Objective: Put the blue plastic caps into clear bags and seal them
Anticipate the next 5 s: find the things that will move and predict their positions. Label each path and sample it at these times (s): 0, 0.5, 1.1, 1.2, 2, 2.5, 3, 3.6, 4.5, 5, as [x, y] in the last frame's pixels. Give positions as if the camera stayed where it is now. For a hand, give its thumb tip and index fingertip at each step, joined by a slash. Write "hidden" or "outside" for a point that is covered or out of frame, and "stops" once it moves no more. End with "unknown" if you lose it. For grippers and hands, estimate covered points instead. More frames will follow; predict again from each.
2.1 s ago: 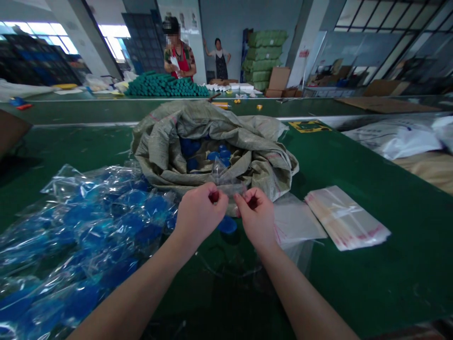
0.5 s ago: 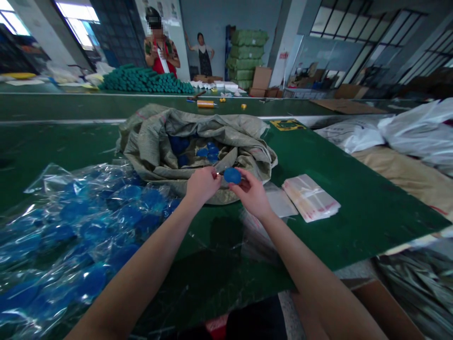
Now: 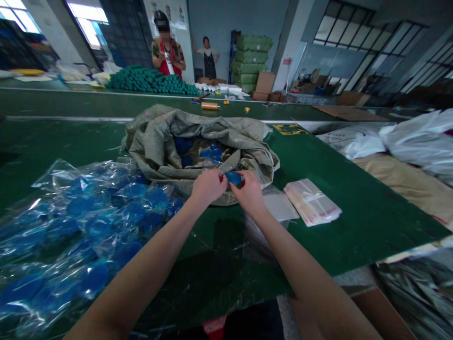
blue plastic cap: [234, 178] [233, 175] [220, 167] [216, 170] [213, 171] [214, 171] [212, 175] [211, 177] [210, 191] [211, 200]
clear self-seal bag: [225, 178] [225, 177] [217, 171] [216, 171] [214, 172] [215, 173] [215, 174] [214, 176] [212, 186] [213, 191]
left hand: [224, 177]/[221, 183] [224, 177]/[222, 182] [212, 170]/[212, 176] [211, 168]/[211, 176] [208, 166]/[209, 174] [209, 168]/[209, 176] [207, 165]/[207, 173] [210, 167]/[206, 176] [210, 170]/[208, 175] [212, 172]/[211, 177]
right hand: [232, 183]/[235, 173] [231, 179]/[234, 169] [219, 174]/[223, 164] [218, 172]/[223, 165] [216, 176]/[216, 160] [221, 162]/[215, 159] [227, 159]/[223, 156] [221, 160]/[218, 149] [215, 176]/[216, 171] [227, 188]/[227, 188]

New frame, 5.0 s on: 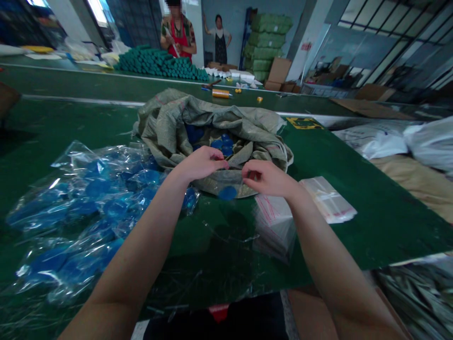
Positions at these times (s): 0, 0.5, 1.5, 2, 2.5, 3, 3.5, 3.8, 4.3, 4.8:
left hand: [228, 164]/[226, 169] [222, 165]/[221, 171] [235, 170]/[235, 172] [236, 171]/[236, 171] [234, 170]/[235, 172] [233, 169]/[235, 171] [236, 171]/[236, 172] [235, 172]/[235, 174] [234, 171]/[235, 171] [239, 173]/[238, 172]
right hand: [244, 181]/[243, 182] [240, 171]/[241, 167] [236, 172]/[234, 171] [236, 173]/[234, 173] [239, 173]/[235, 174] stops

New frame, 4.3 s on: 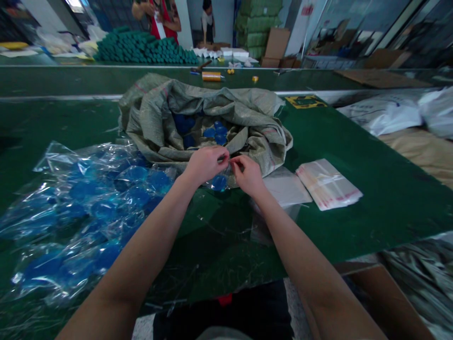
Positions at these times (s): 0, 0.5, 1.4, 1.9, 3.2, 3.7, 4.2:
left hand: [225, 159]/[227, 160] [230, 162]/[231, 161] [225, 160]/[227, 159] [190, 132]/[187, 136] [211, 158]/[211, 158] [210, 164]/[209, 166] [212, 174]/[210, 172]

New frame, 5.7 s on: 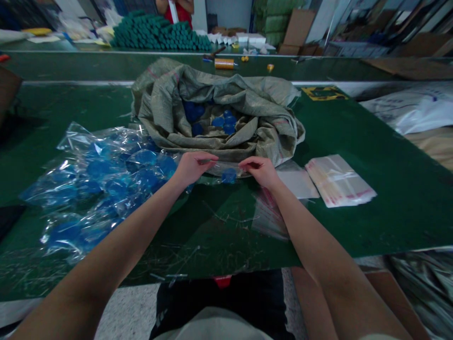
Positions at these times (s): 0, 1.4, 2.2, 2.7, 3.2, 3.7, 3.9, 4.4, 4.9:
blue plastic cap: [229, 176] [229, 176] [230, 174] [228, 174] [226, 172] [227, 170] [225, 169] [228, 169] [187, 178]
clear self-seal bag: [226, 173] [226, 174] [229, 173] [226, 172] [226, 170] [227, 167] [224, 166] [228, 167] [186, 178]
left hand: [215, 163]/[218, 160] [210, 167]/[217, 167] [228, 176]/[225, 174] [221, 178]/[215, 177] [219, 174]/[215, 175] [220, 173]/[214, 172] [220, 171]/[213, 171] [220, 169]/[213, 171] [177, 161]/[176, 147]
right hand: [244, 167]/[240, 166] [246, 168]/[237, 172] [239, 172]/[241, 154] [237, 180]/[237, 160] [243, 174]/[241, 174] [239, 177]/[240, 180] [238, 175]/[237, 176] [236, 172]/[239, 176] [268, 140]/[261, 148]

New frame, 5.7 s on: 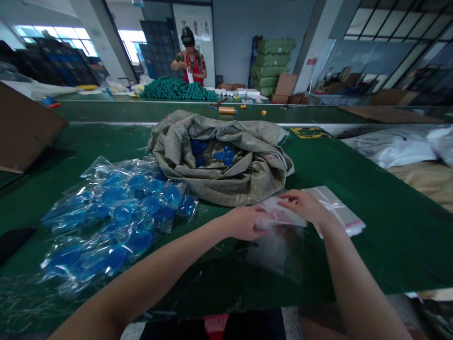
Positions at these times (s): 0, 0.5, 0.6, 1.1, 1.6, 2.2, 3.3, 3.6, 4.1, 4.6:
blue plastic cap: hidden hidden hidden [223, 205] [223, 209] [223, 209] [210, 192] [218, 187] [222, 198] [225, 207]
clear self-seal bag: [279, 212] [271, 209] [271, 209] [272, 211] [239, 212] [244, 205] [237, 198] [234, 200] [234, 192] [229, 190]
left hand: [269, 234]/[276, 220] [216, 158]/[206, 158] [213, 155]/[202, 159] [228, 211]/[225, 200] [189, 232]/[201, 224] [203, 227]/[224, 204] [221, 197]/[220, 190] [232, 190]/[229, 192] [238, 204]/[237, 201] [231, 212]/[228, 202]
right hand: [277, 201]/[277, 199] [278, 205]/[275, 208] [280, 204]/[277, 208] [278, 195]/[276, 197] [238, 194]/[239, 197] [256, 183]/[251, 192] [246, 186]/[245, 189] [242, 190]/[241, 193] [238, 191]/[237, 195] [238, 194]/[235, 197]

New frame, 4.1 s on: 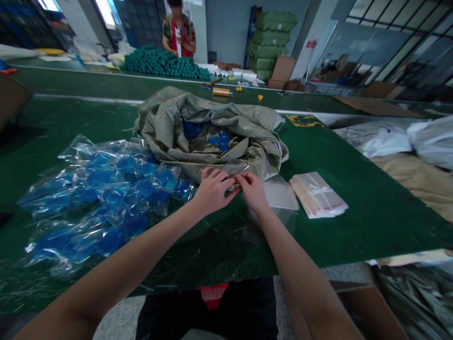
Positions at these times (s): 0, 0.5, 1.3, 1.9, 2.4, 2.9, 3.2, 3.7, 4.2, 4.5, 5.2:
blue plastic cap: [219, 182] [222, 191] [232, 191] [232, 191] [232, 191] [232, 191] [232, 191] [232, 191] [232, 191] [232, 191] [241, 170]
clear self-seal bag: [233, 176] [227, 174] [227, 175] [230, 174] [220, 167] [221, 148] [219, 145] [219, 137] [219, 145] [221, 170] [225, 169]
left hand: [236, 188]/[235, 184] [229, 196]/[225, 186] [228, 183]/[227, 183] [232, 174]/[233, 170] [221, 163]/[222, 164] [212, 149]/[212, 150] [209, 146]/[209, 147] [208, 143]/[207, 145] [208, 147]/[207, 149] [214, 161]/[212, 162] [218, 163]/[216, 164]
right hand: [236, 174]/[235, 179] [235, 178]/[232, 181] [232, 182]/[229, 184] [236, 172]/[233, 176] [224, 161]/[224, 168] [230, 151]/[232, 159] [229, 148]/[231, 156] [232, 147]/[233, 157] [226, 151]/[229, 161] [223, 170]/[228, 177] [242, 179]/[239, 162]

